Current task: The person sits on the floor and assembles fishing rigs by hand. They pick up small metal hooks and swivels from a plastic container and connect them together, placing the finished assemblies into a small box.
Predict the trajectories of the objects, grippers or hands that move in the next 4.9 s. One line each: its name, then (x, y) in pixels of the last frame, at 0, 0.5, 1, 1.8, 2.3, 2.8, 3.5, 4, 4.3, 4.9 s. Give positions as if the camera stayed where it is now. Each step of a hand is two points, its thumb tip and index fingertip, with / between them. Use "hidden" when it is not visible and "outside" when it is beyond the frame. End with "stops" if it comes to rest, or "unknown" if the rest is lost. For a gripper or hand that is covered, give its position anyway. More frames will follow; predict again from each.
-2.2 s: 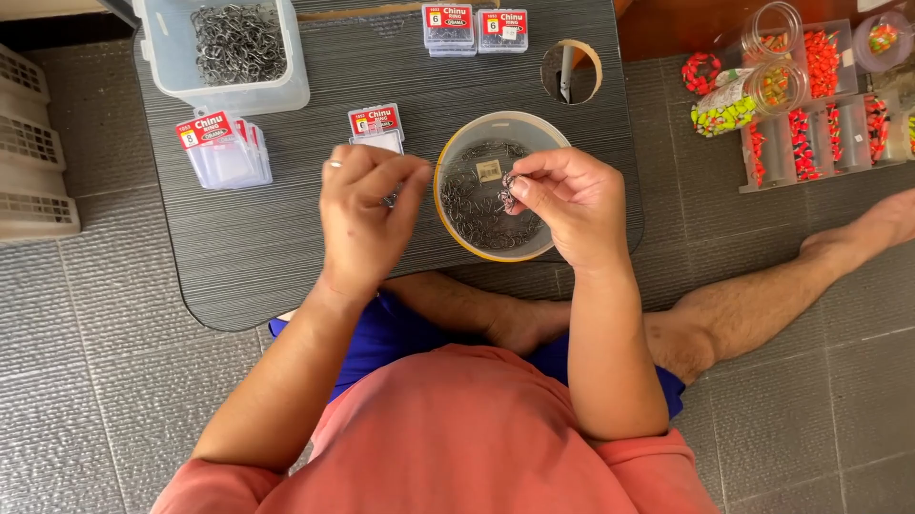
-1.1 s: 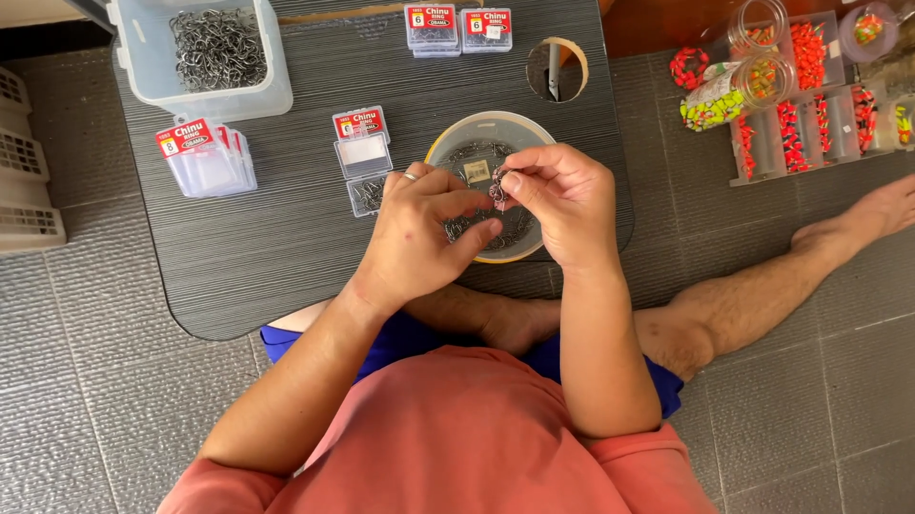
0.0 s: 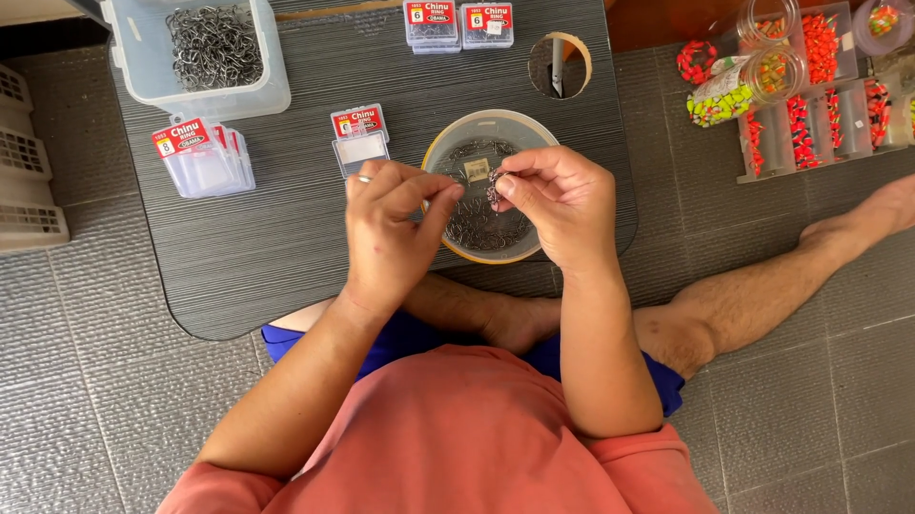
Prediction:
small linked metal hooks: hidden (421, 210) (430, 223) (351, 233) (349, 198) (347, 165) (347, 212) (348, 246) hidden hidden
left hand: (458, 186)/(452, 190) (417, 203)/(412, 208) (421, 221)/(421, 224) (352, 232)/(345, 233) (311, 232)/(304, 237) (307, 227)/(302, 232) (318, 251)/(315, 253) (347, 246)/(355, 252) (337, 236)/(333, 236) (371, 207)/(369, 214)
right hand: (504, 183)/(508, 164) (485, 188)/(479, 175) (446, 221)/(438, 211) (357, 224)/(355, 230) (347, 183)/(350, 190) (364, 167)/(345, 162) (360, 173)/(347, 166) (348, 236)/(337, 242) (363, 170)/(358, 174) (456, 311)/(449, 302)

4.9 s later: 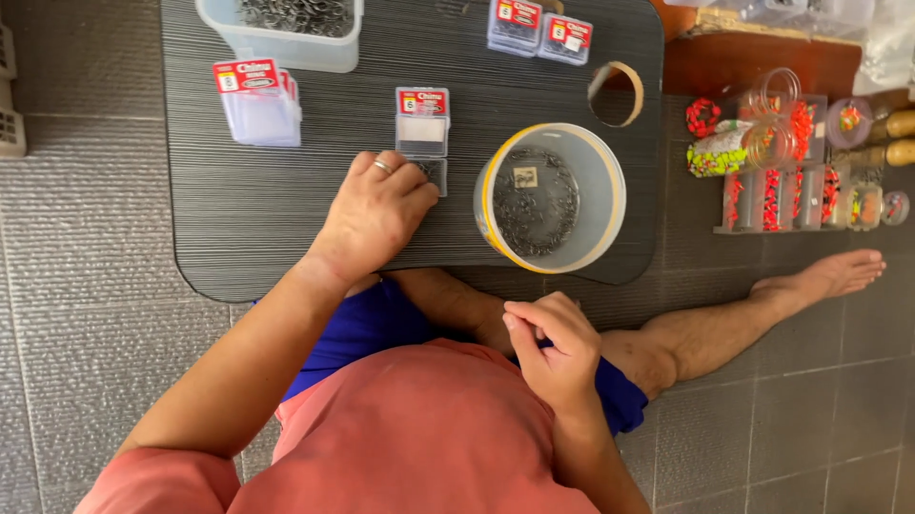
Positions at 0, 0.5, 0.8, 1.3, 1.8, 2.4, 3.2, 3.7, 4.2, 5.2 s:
black wood-grain lap table: (419, 114) (419, 114) (419, 114) (419, 114) (419, 114) (406, 117) (439, 172) stops
small bunch of metal hooks: hidden hidden hidden hidden hidden hidden hidden (502, 259) (556, 269) (559, 271)
left hand: (432, 192)/(422, 199) (429, 203)/(424, 204) (424, 215)/(419, 216) (415, 199)/(408, 208) (418, 211)/(413, 188) (216, 202)/(153, 176) (231, 258)/(193, 231) (513, 285)/(518, 264) (539, 281)/(547, 261) (549, 260)/(546, 260)
right hand: (509, 312)/(505, 302) (516, 372)/(509, 365) (553, 444)/(548, 438) outside/(659, 507) (580, 380)/(576, 368) (636, 218)/(647, 212) (661, 259)/(666, 249) (513, 263)/(510, 263) (565, 272)/(558, 254) (567, 278)/(567, 267)

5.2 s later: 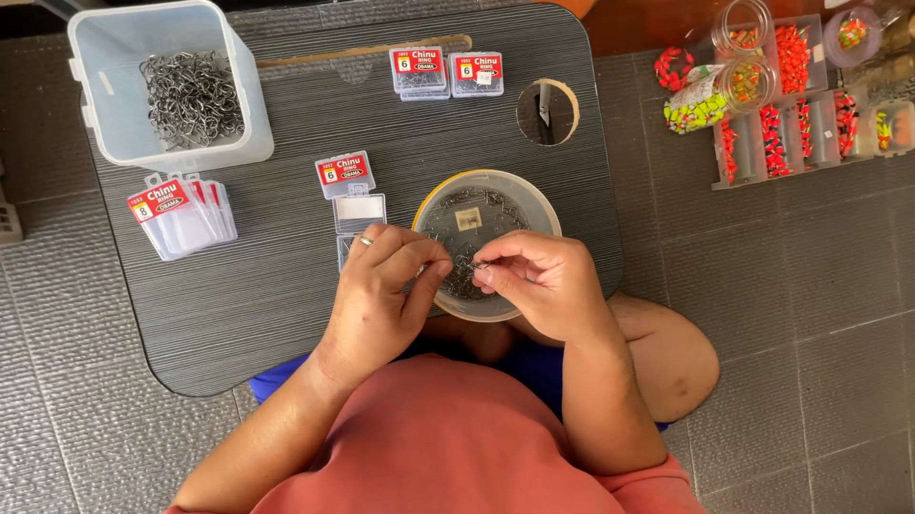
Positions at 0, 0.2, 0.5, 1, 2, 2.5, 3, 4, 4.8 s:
small bunch of metal hooks: (472, 267) (469, 272) (466, 270) (470, 278) (477, 264) (465, 265) (488, 257) (487, 257) (478, 261)
left hand: (447, 259)/(444, 259) (447, 260)/(445, 263) (455, 261)/(453, 261) (445, 261)/(443, 261) (464, 259)/(466, 264) (443, 259)/(437, 259) (349, 241)/(347, 244) (455, 247)/(457, 252) (434, 262)/(429, 262)
right hand: (482, 273)/(479, 261) (477, 278)/(475, 264) (477, 270)/(470, 262) (481, 279)/(475, 276) (483, 271)/(478, 272) (479, 262)/(469, 268) (502, 256)/(489, 257) (497, 257)/(483, 259) (490, 259)/(473, 256)

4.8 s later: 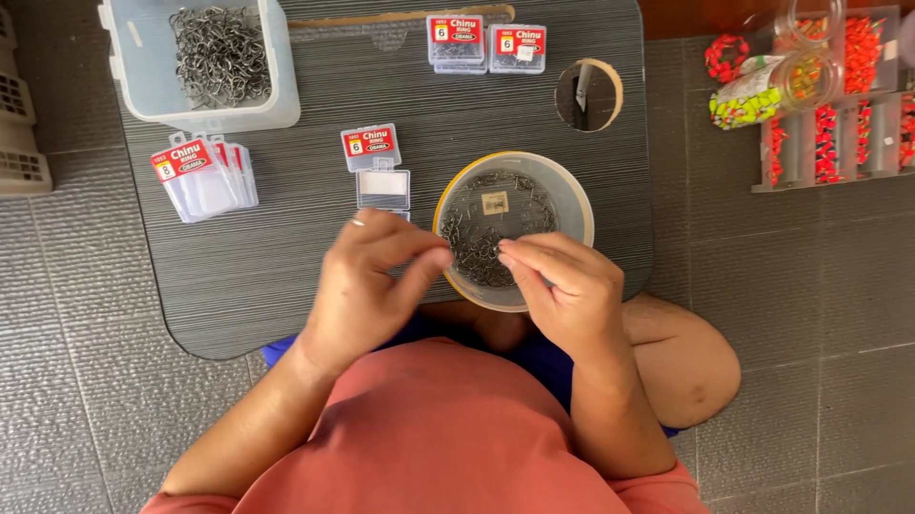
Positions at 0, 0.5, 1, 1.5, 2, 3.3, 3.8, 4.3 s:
small bunch of metal hooks: (499, 250) (500, 249) (516, 250) (517, 259) (507, 265) (507, 246) (508, 237) (515, 241)
left hand: (453, 248)/(448, 247) (463, 243)/(466, 243) (371, 231)/(362, 235) (508, 267)/(508, 261) (499, 277)/(495, 276) (505, 256)/(501, 248) (491, 234)/(490, 236) (381, 230)/(375, 236)
right hand: (512, 250)/(495, 245) (512, 248)/(499, 246) (524, 248)/(517, 240) (529, 252)/(527, 244) (521, 253)/(513, 253) (515, 247)/(508, 234) (521, 244)/(517, 229) (527, 240)/(522, 222)

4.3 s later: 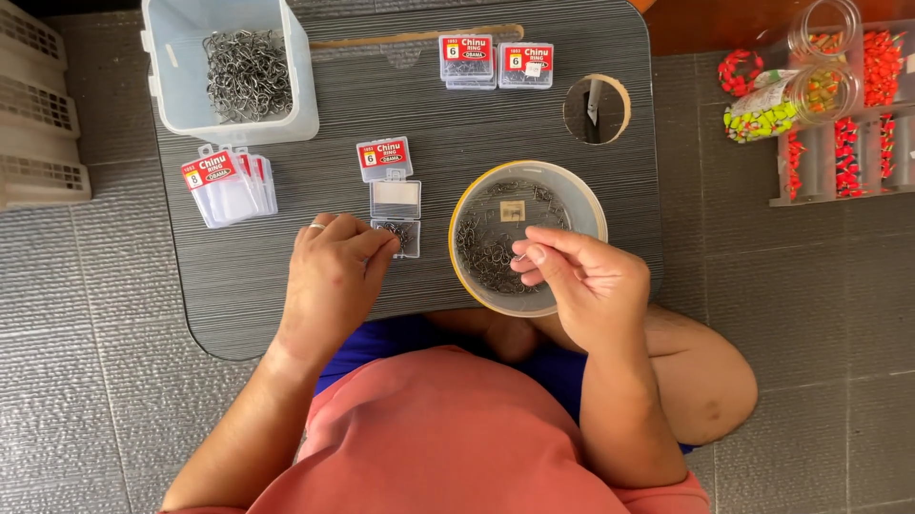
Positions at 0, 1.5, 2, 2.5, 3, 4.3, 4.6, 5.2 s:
small bunch of metal hooks: (522, 250) (520, 256) (517, 255) (533, 250) (519, 250) (542, 245) (534, 247) (516, 252)
left hand: (394, 238)/(388, 244) (513, 250)/(509, 250) (505, 248)/(504, 254) (455, 232)/(452, 237) (428, 248)/(433, 246) (536, 254)/(533, 239) (532, 248)/(528, 248) (518, 251)/(512, 245)
right hand: (534, 249)/(529, 232) (529, 254)/(522, 251) (529, 255)/(522, 250) (547, 249)/(540, 250) (532, 250)/(523, 250) (556, 245)/(539, 222) (553, 247)/(538, 216) (537, 257)/(526, 225)

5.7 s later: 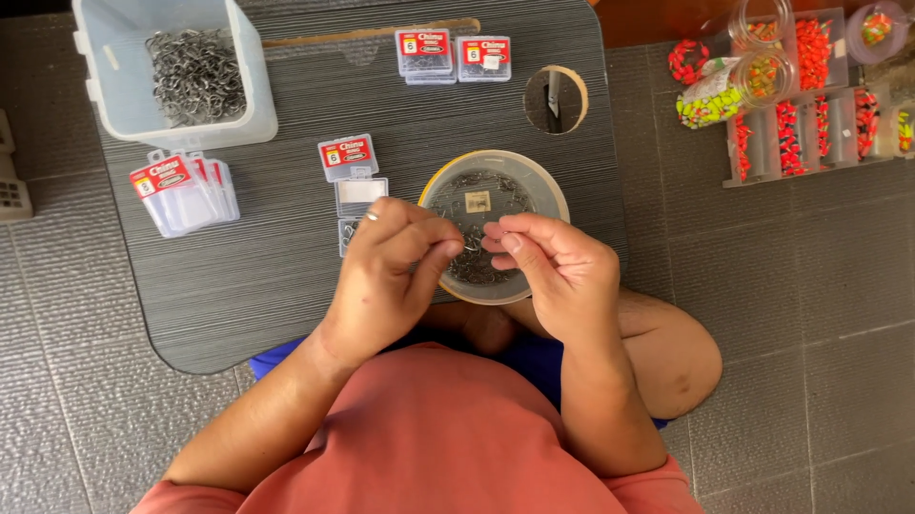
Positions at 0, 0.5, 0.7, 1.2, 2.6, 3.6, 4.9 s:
left hand: (458, 241)/(458, 235) (345, 243)/(345, 242) (324, 245)/(330, 243) (330, 232)/(333, 223) (487, 225)/(481, 222) (484, 221)/(492, 237) (474, 232)/(476, 221)
right hand: (508, 236)/(501, 221) (442, 228)/(423, 215) (388, 235)/(365, 227) (357, 241)/(334, 232) (498, 234)/(494, 218) (482, 247)/(479, 223) (502, 239)/(497, 225)

